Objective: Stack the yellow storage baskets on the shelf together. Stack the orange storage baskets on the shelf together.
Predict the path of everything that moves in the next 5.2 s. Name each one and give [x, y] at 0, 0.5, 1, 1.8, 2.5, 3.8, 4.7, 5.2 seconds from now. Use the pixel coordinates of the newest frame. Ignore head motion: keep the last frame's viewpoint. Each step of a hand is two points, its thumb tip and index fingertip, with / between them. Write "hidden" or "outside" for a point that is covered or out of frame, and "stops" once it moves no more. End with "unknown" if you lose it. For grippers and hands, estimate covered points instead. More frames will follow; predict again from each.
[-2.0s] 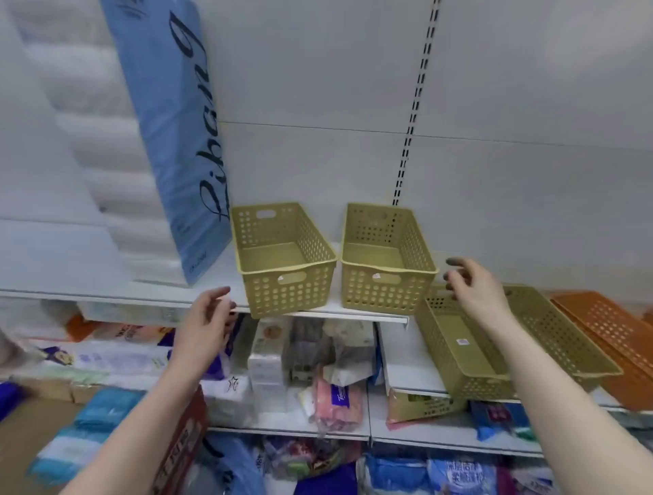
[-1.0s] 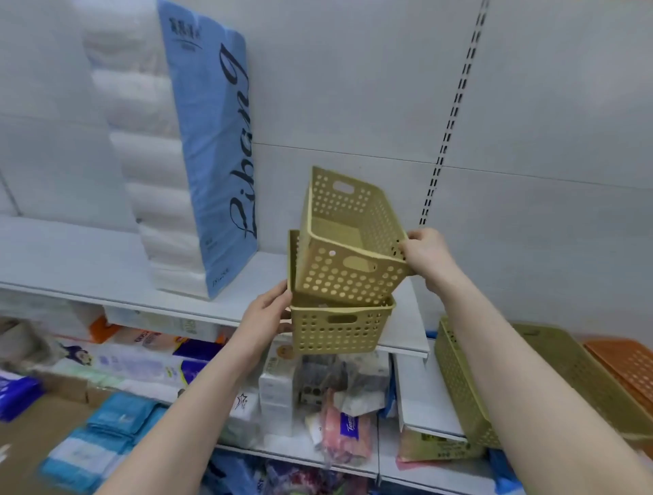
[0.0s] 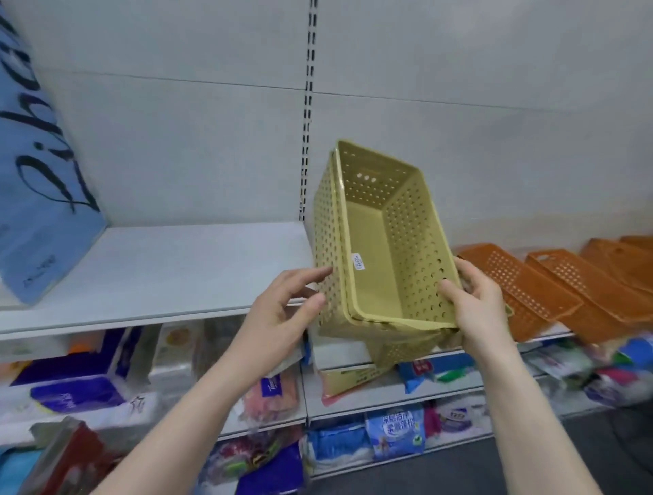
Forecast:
yellow perforated basket: [329, 276] [421, 320] [416, 353] [416, 353] [418, 356] hidden hidden hidden
yellow perforated basket: [386, 245] [435, 258] [441, 285] [441, 285] [447, 331] outside hidden hidden
yellow perforated basket: [400, 350] [400, 350] [400, 350] [400, 350] [411, 368] hidden hidden hidden
yellow perforated basket: [460, 287] [460, 287] [460, 287] [437, 229] [401, 294] outside outside outside
left hand: [322, 295]/[333, 266] [366, 310]/[364, 322] [381, 315]/[379, 307] [378, 313]/[369, 305] [380, 304]/[369, 300] outside outside outside
right hand: [442, 283]/[438, 255] [465, 274]/[456, 259] [461, 290]/[456, 283] [490, 230]/[481, 228] [431, 289]/[423, 284] outside outside outside

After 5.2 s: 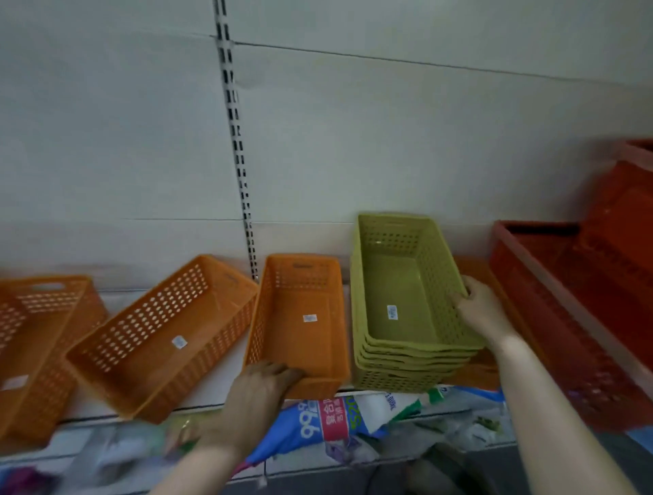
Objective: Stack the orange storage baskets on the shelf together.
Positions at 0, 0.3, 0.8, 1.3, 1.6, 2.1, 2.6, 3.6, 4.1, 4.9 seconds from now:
orange perforated basket: [36, 352] [36, 352] [36, 352] [36, 352] [36, 352] [24, 364] outside [155, 330] [136, 332] [78, 271]
orange perforated basket: [168, 337] [168, 337] [175, 328] [156, 349] [143, 367] [123, 435] [123, 435] [126, 431] [85, 435] outside
orange perforated basket: [301, 322] [301, 325] [290, 330] [271, 328] [219, 268] [174, 320] [147, 342] [153, 407] [129, 413] [81, 358]
left hand: [300, 405]/[302, 385] [286, 407]/[294, 390] [178, 362]/[168, 341] [148, 400]/[156, 364] [75, 382]/[90, 344] outside outside outside outside outside
right hand: [451, 292]/[443, 284] [445, 299]/[443, 294] [312, 330]/[312, 292] [301, 324]/[302, 328] [256, 280]/[264, 254] [195, 316]/[208, 302] [150, 339]/[181, 311] [132, 327]/[181, 311] [124, 337]/[146, 300] [85, 284]/[85, 274]

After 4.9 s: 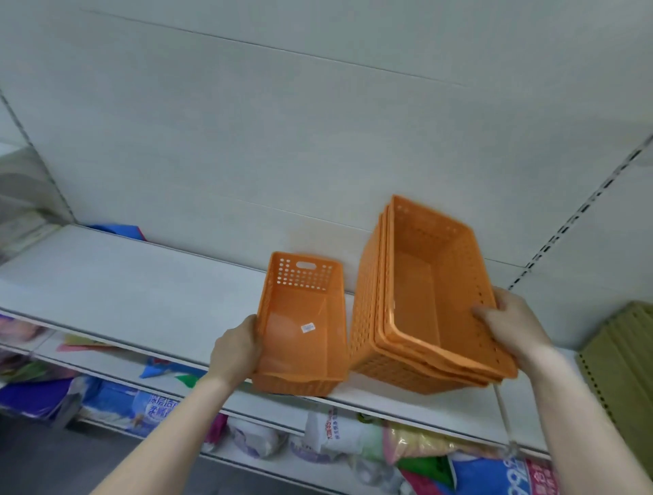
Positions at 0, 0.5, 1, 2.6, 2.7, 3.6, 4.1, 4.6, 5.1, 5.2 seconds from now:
orange perforated basket: [302, 322] [347, 399] [343, 405] hidden outside outside outside outside outside outside
orange perforated basket: [437, 288] [354, 304] [360, 316] hidden outside outside outside outside hidden hidden
orange perforated basket: [408, 373] [352, 386] [347, 397] hidden hidden hidden hidden hidden hidden hidden
orange perforated basket: [428, 362] [355, 378] [348, 390] hidden hidden hidden hidden hidden hidden hidden
orange perforated basket: hidden hidden hidden hidden outside outside outside [602, 381] [593, 390] [588, 391]
left hand: [254, 330]/[258, 327] [291, 342]/[302, 335] [328, 300]/[329, 293] unknown
right hand: [472, 305]/[463, 296] [397, 306]/[389, 304] [392, 355]/[392, 331] unknown

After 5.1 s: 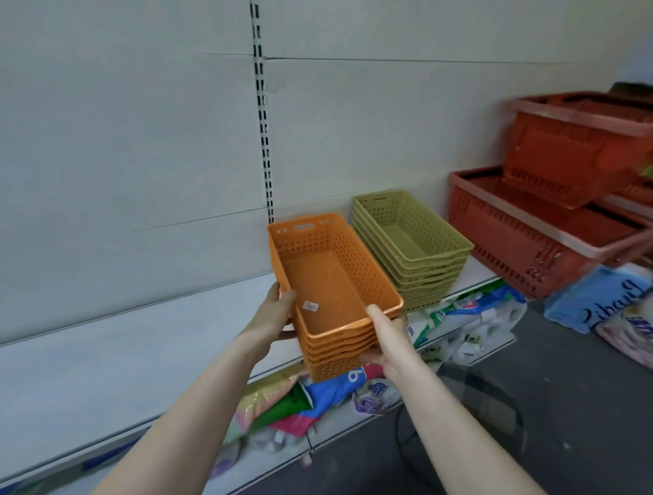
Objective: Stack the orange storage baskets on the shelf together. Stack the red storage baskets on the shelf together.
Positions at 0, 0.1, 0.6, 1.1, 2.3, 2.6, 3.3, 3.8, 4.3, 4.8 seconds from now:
yellow perforated basket: [410, 230] [410, 230] [410, 230] [410, 230] [394, 260] [382, 242] hidden hidden hidden hidden
yellow perforated basket: [420, 298] [420, 298] [420, 298] [420, 298] [384, 295] [371, 280] [357, 273] stops
orange perforated basket: [339, 369] [337, 372] [402, 260] [454, 237] [422, 233] [410, 216] hidden hidden hidden hidden
orange perforated basket: [332, 278] [329, 280] [402, 164] [421, 175] [398, 199] [370, 184] [361, 184] stops
red shopping basket: [580, 145] [580, 145] [580, 145] [580, 145] [580, 145] [580, 145] [580, 145] [629, 139] [630, 148] [625, 154]
red shopping basket: [536, 235] [536, 235] [536, 235] [536, 235] [536, 235] [536, 235] [536, 235] [600, 221] [594, 256] [594, 256]
left hand: [296, 289]/[285, 277] [299, 293]/[277, 280] [358, 170]/[352, 151] [407, 180]/[403, 172] [383, 216]/[361, 197] [372, 209]/[361, 193] [431, 195]/[427, 179] [554, 216]/[530, 213] [529, 160]/[517, 174] [589, 145]/[589, 148]
right hand: [364, 307]/[377, 309] [371, 312]/[377, 312] [481, 185]/[478, 186] [471, 180]/[471, 191] [458, 197]/[466, 185] [445, 166]/[429, 178] outside outside/[641, 123] outside outside/[646, 133]

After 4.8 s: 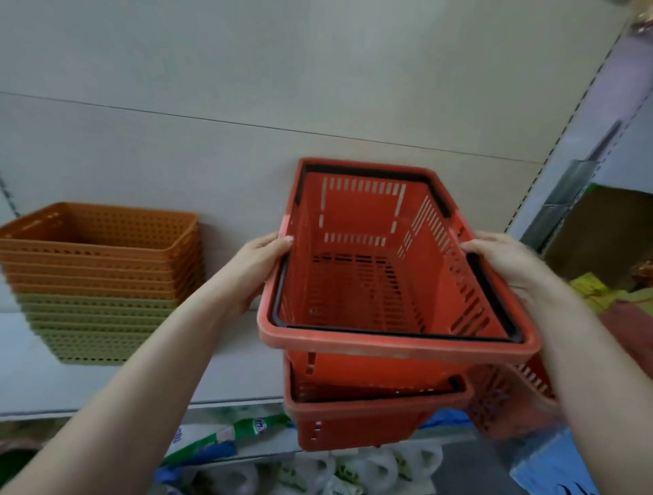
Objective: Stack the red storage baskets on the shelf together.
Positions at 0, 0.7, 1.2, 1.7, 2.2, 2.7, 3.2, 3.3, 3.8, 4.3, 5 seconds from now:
red shopping basket: [383, 267] [360, 328] [383, 322] [383, 322] [383, 322] [383, 322] [383, 322] [383, 322] [384, 399] hidden hidden
red shopping basket: [372, 413] [364, 424] [363, 420] [363, 420] [363, 420] [363, 420] [363, 420] [363, 420] [361, 429] hidden hidden
red shopping basket: [510, 393] [510, 393] [510, 393] [532, 332] [566, 326] [650, 221] [449, 243] [423, 261] [379, 318] [395, 359] outside
left hand: [291, 242]/[307, 247] [292, 317]/[283, 297] [368, 289]/[363, 257] [479, 324]/[456, 285] [487, 310]/[466, 275] [477, 199]/[495, 154] [307, 213]/[331, 182] [302, 231]/[320, 208] [299, 306]/[293, 276] [316, 346]/[287, 309] outside
right hand: [463, 252]/[450, 246] [418, 313]/[422, 296] [506, 291]/[502, 263] [548, 308]/[544, 292] [593, 300]/[579, 281] outside [481, 220]/[469, 189] [466, 238]/[450, 216] [422, 303]/[419, 277] [424, 310]/[416, 296] outside

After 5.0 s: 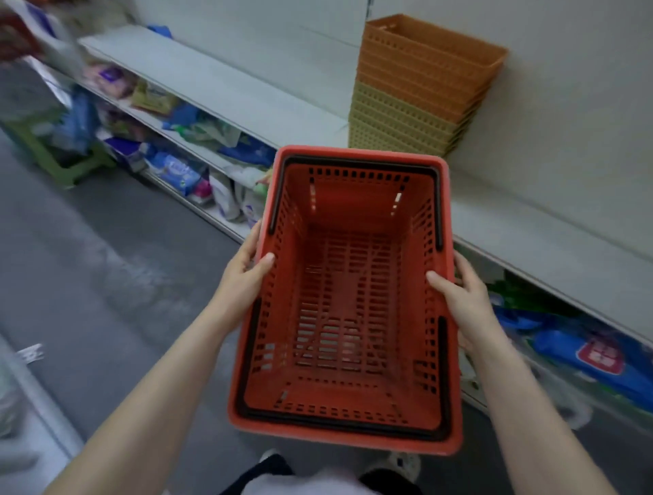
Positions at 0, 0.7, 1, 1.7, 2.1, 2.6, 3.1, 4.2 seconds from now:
red shopping basket: hidden hidden hidden hidden hidden hidden [87, 40] [109, 24]
red shopping basket: [349, 298] [162, 168] [120, 103] outside outside outside outside outside
left hand: [273, 259]/[265, 219] [77, 142]/[59, 107] [39, 77]/[23, 43] outside outside outside outside outside
right hand: [426, 271]/[440, 243] [212, 131]/[217, 113] [168, 69]/[163, 55] outside outside outside outside outside

